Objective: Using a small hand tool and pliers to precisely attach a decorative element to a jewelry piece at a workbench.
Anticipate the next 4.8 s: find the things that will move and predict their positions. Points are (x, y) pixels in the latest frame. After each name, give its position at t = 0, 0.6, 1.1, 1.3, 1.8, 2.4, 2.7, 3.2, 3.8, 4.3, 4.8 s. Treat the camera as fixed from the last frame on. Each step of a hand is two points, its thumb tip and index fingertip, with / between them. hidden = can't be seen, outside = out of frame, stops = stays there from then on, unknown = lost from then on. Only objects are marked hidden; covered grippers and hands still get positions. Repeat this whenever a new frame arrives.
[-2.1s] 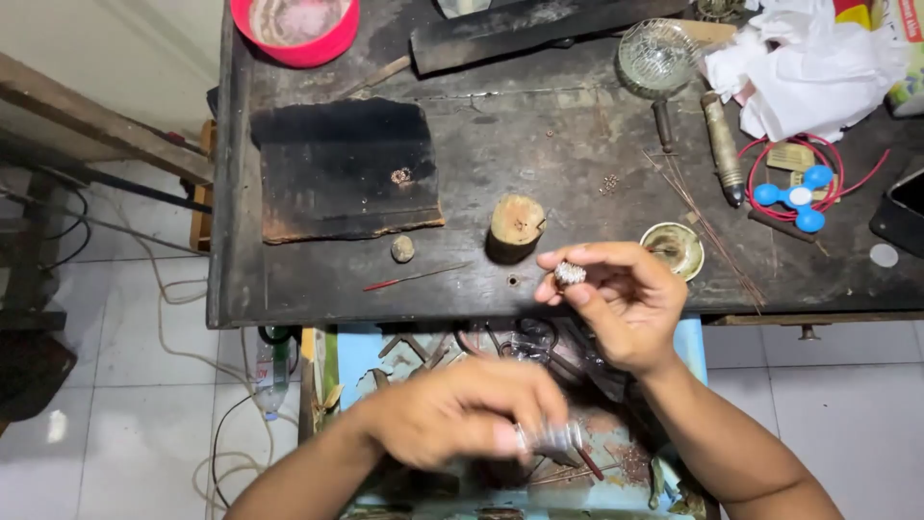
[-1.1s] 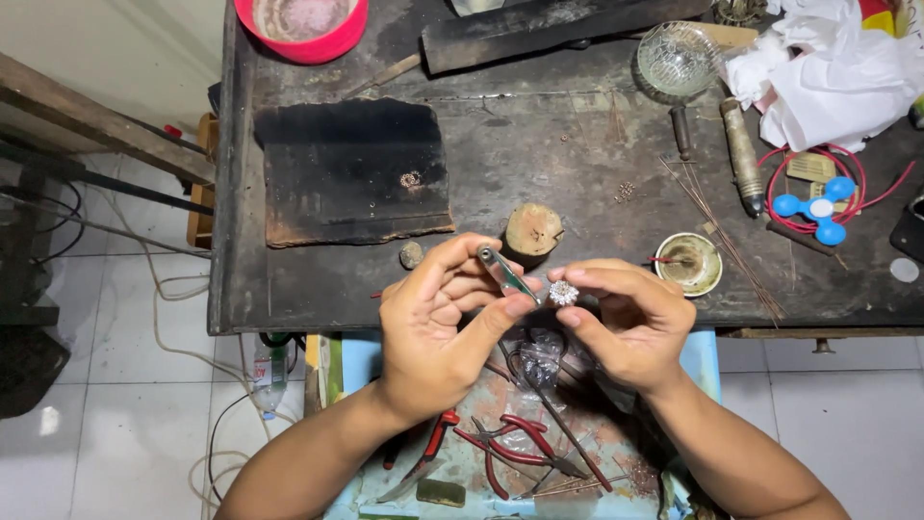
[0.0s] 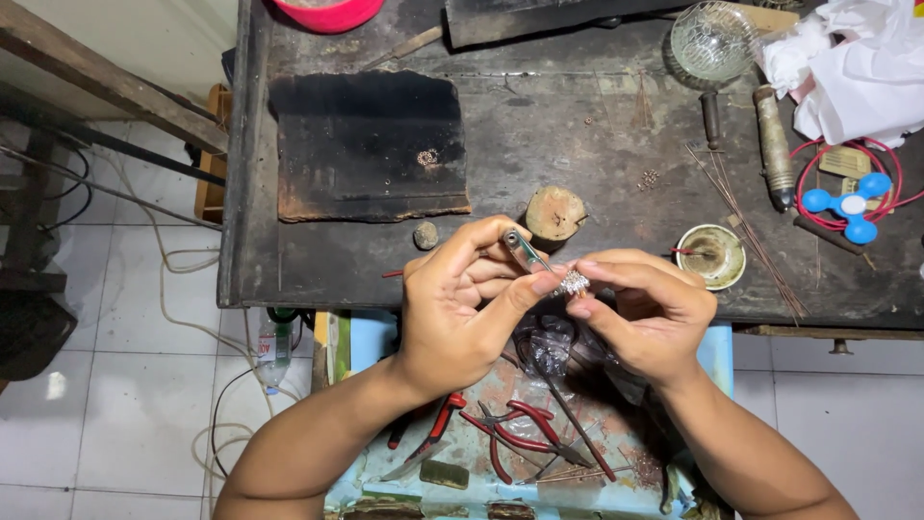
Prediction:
left hand: (552, 279)/(529, 243) (547, 270)/(533, 258) (540, 260)/(536, 252) (546, 264)/(539, 252) (549, 270)/(539, 255) (543, 265)/(535, 266) (543, 267)/(536, 264) (550, 278)/(542, 254) (549, 273)/(541, 250) (546, 273)/(539, 264) (543, 270)/(536, 255)
right hand: (573, 301)/(583, 268) (565, 301)/(578, 271) (561, 301)/(573, 270) (564, 300)/(578, 269) (560, 302)/(579, 270) (556, 307)/(577, 278) (557, 309)/(579, 282) stops

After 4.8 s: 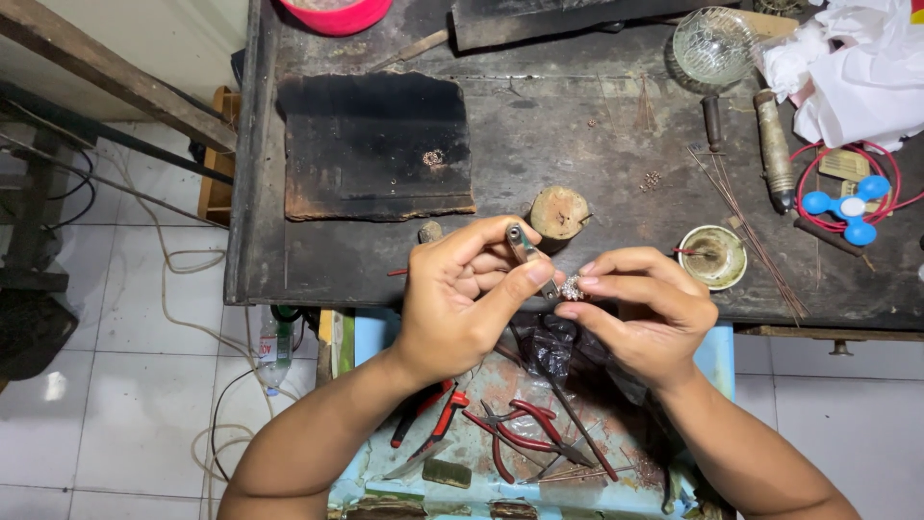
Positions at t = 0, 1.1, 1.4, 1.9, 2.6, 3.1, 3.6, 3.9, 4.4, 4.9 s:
left hand: (546, 267)/(539, 252) (557, 272)/(544, 252) (555, 273)/(542, 267) (550, 270)/(542, 254) (557, 282)/(548, 252) (558, 278)/(548, 254) (557, 277)/(544, 265) (549, 272)/(542, 266) (556, 278)/(542, 254) (557, 278)/(546, 252)

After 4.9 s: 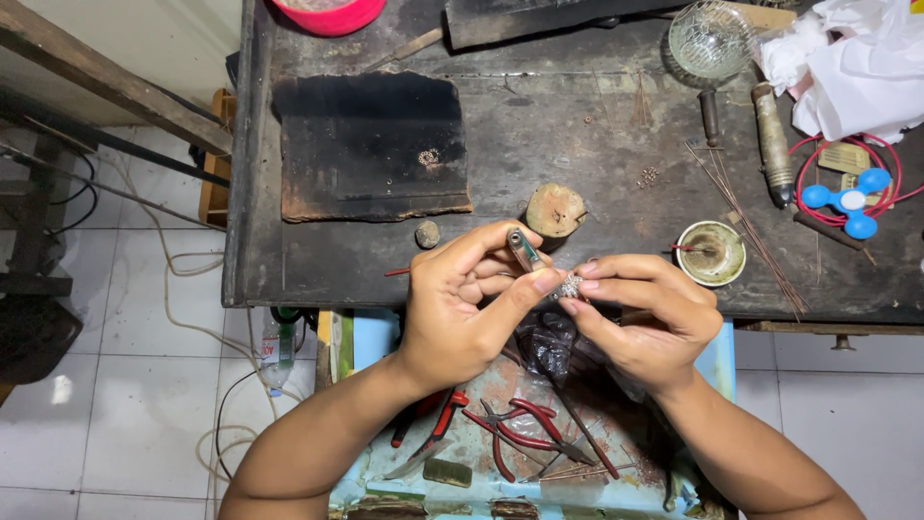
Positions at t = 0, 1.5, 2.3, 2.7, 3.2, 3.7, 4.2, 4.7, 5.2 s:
left hand: (552, 277)/(542, 250) (549, 280)/(536, 247) (537, 271)/(531, 259) (546, 277)/(534, 251) (550, 277)/(537, 254) (540, 269)/(530, 266) (549, 277)/(536, 259) (550, 277)/(537, 257) (545, 274)/(536, 268)
right hand: (565, 296)/(586, 289) (561, 303)/(582, 290) (550, 310)/(573, 287) stops

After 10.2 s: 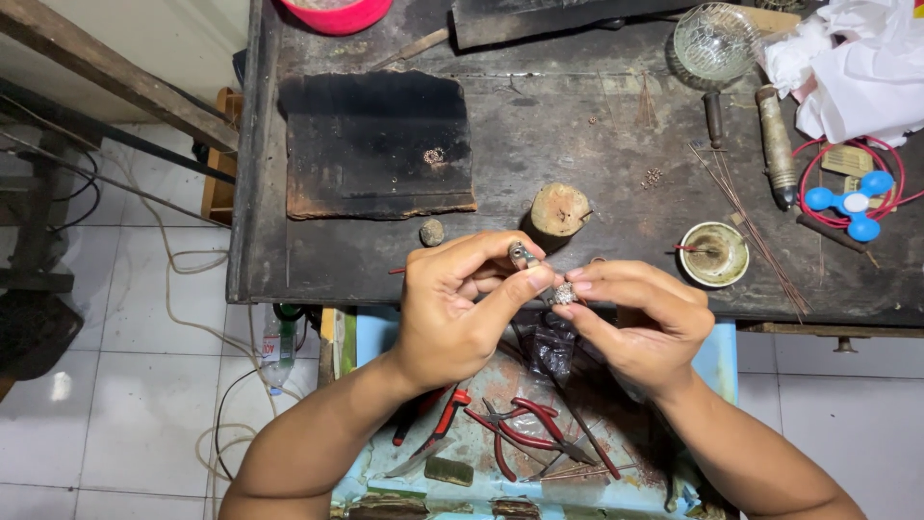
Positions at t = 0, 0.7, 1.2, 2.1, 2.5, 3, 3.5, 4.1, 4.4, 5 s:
metal nail clipper with green lever: (528, 263) (530, 260) (533, 263) (532, 271) (532, 273) (537, 280) (539, 278) (540, 278) (541, 280) (537, 286)
ring with silver flower cluster: (563, 293) (569, 291) (568, 292) (576, 304) (577, 308) (578, 305) (576, 306) stops
left hand: (546, 272)/(542, 261) (554, 280)/(544, 252) (556, 279)/(546, 254) (555, 291)/(546, 269) (548, 297)/(543, 262) (560, 304)/(550, 268) (559, 300)/(551, 265) (558, 299)/(552, 264) (558, 300)/(554, 262) (556, 295)/(555, 289)
right hand: (558, 306)/(581, 294) (563, 302)/(587, 295) (563, 305)/(585, 295) (569, 316)/(595, 307) (579, 322)/(596, 315) (571, 324)/(597, 303) (565, 328)/(595, 307) stops

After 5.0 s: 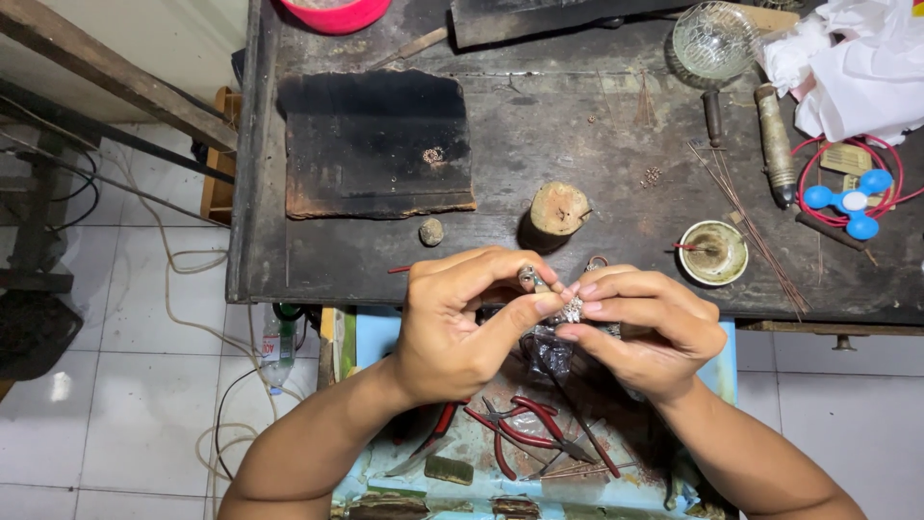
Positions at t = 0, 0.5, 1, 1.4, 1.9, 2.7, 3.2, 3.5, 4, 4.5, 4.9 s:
left hand: (555, 293)/(554, 287) (553, 303)/(549, 265) (553, 303)/(547, 261) (559, 304)/(552, 261) (556, 299)/(552, 260) (553, 295)/(549, 266) (557, 297)/(550, 261) (551, 291)/(547, 271) (552, 294)/(544, 258) (556, 295)/(549, 260) (543, 281)/(543, 275)
right hand: (559, 330)/(589, 311) (566, 336)/(598, 313) (577, 317)/(595, 301) (572, 314)/(599, 299) (569, 315)/(598, 300) (568, 318)/(597, 300) (565, 315)/(596, 303) (564, 317)/(592, 305) (571, 315)/(599, 300) (569, 310)/(595, 297) (562, 313)/(588, 301)

